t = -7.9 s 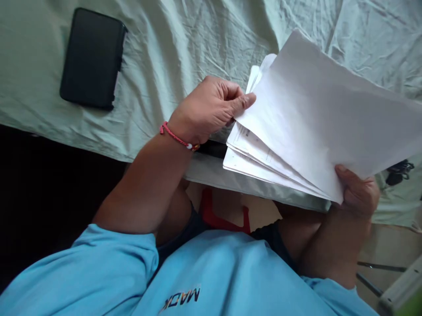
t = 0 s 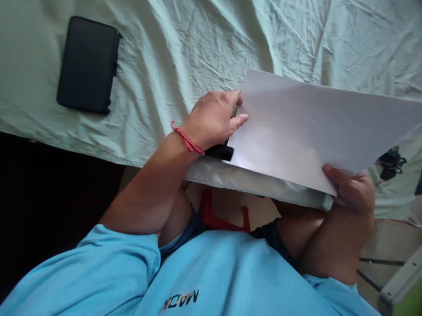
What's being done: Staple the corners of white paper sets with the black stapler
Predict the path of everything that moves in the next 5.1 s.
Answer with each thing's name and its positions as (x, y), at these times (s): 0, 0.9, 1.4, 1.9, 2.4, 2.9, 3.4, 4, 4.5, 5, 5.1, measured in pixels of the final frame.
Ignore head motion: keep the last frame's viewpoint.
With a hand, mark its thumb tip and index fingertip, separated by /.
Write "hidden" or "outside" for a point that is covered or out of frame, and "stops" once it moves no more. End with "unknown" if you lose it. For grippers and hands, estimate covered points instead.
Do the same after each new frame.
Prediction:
stack of white paper sheets: (315, 130) (314, 128) (315, 128) (317, 121) (322, 105) (327, 101) (322, 100) (329, 101) (333, 98) (329, 101) (329, 100)
left hand: (243, 118)/(242, 110) (242, 114)/(238, 120) (250, 102)/(247, 114) (227, 79)/(225, 84) (225, 78)/(221, 85) (253, 98)/(248, 92) (258, 96)/(256, 108) (261, 98)/(241, 117) (264, 104)/(246, 127) (255, 102)/(250, 121) (255, 102)/(250, 121)
right hand: (323, 166)/(331, 160) (320, 164)/(328, 159) (319, 164)/(328, 159) (324, 162)/(331, 157) (335, 159)/(345, 151) (338, 162)/(349, 158) (351, 153)/(352, 146) (352, 153)/(351, 148) (356, 153)/(354, 148) (358, 154)/(359, 148) (358, 155)/(361, 148)

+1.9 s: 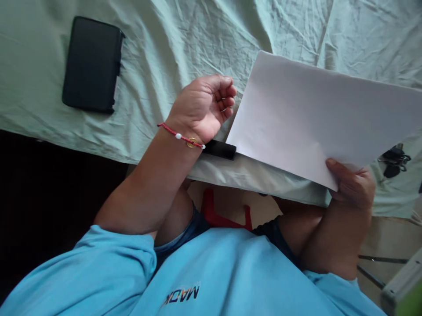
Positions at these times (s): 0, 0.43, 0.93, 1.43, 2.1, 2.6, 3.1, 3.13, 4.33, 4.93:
stack of white paper sheets: (320, 118) (325, 102) (330, 97) (325, 96) (332, 98) (336, 94) (332, 97) (332, 97) (322, 146) (322, 141)
left hand: (229, 77)/(228, 82) (227, 76)/(223, 83) (255, 95)/(250, 89) (260, 94)/(259, 106) (264, 95)/(243, 115) (266, 102)/(249, 124) (258, 100)/(253, 119) (258, 100)/(253, 119) (275, 114)/(273, 110) (261, 126)/(266, 128)
right hand: (327, 159)/(334, 154) (338, 156)/(348, 149) (341, 159)/(352, 155) (354, 150)/(355, 143) (355, 150)/(354, 145) (359, 150)/(357, 145) (361, 151)/(362, 145) (362, 152)/(364, 145) unknown

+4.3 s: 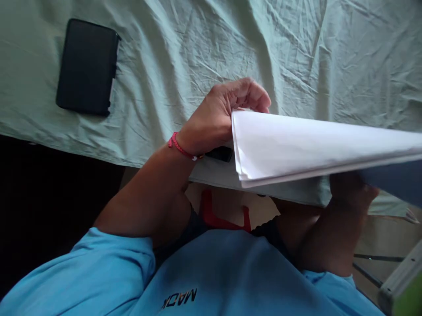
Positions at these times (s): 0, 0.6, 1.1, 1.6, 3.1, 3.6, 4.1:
stack of white paper sheets: (316, 147) (317, 142) (318, 114) (316, 128) (307, 129) (310, 139) (305, 139)
black stapler: (214, 154) (214, 154) (214, 154) (214, 154) (196, 136) (206, 132) (199, 115)
left hand: (271, 116)/(268, 112) (257, 128)/(263, 130) (238, 124)/(246, 120) (240, 125)/(243, 117) (230, 105)/(226, 101) (229, 137)/(234, 115) (204, 122)/(213, 111)

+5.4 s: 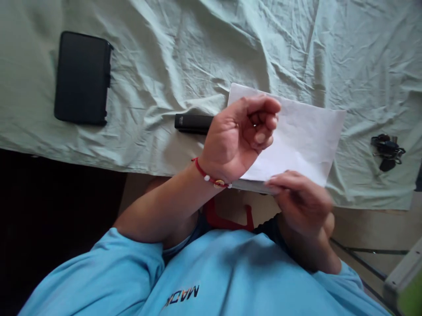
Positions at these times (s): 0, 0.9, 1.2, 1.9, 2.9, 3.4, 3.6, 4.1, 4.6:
stack of white paper sheets: (287, 140) (287, 140) (287, 140) (287, 140) (285, 138) (325, 85) (331, 138) (335, 103) (334, 110)
left hand: (254, 102)/(278, 116) (296, 150)/(305, 156) (275, 139)/(281, 145) (280, 148)/(278, 154) (245, 124)/(242, 125) (266, 104)/(236, 21) (268, 126)/(270, 86) (269, 113)/(269, 113) (268, 116)/(263, 117)
right hand: (271, 186)/(267, 182) (245, 186)/(242, 189) (244, 182)/(243, 184) (244, 171)/(242, 175) (319, 138)/(319, 131) (392, 142)/(402, 121) unknown

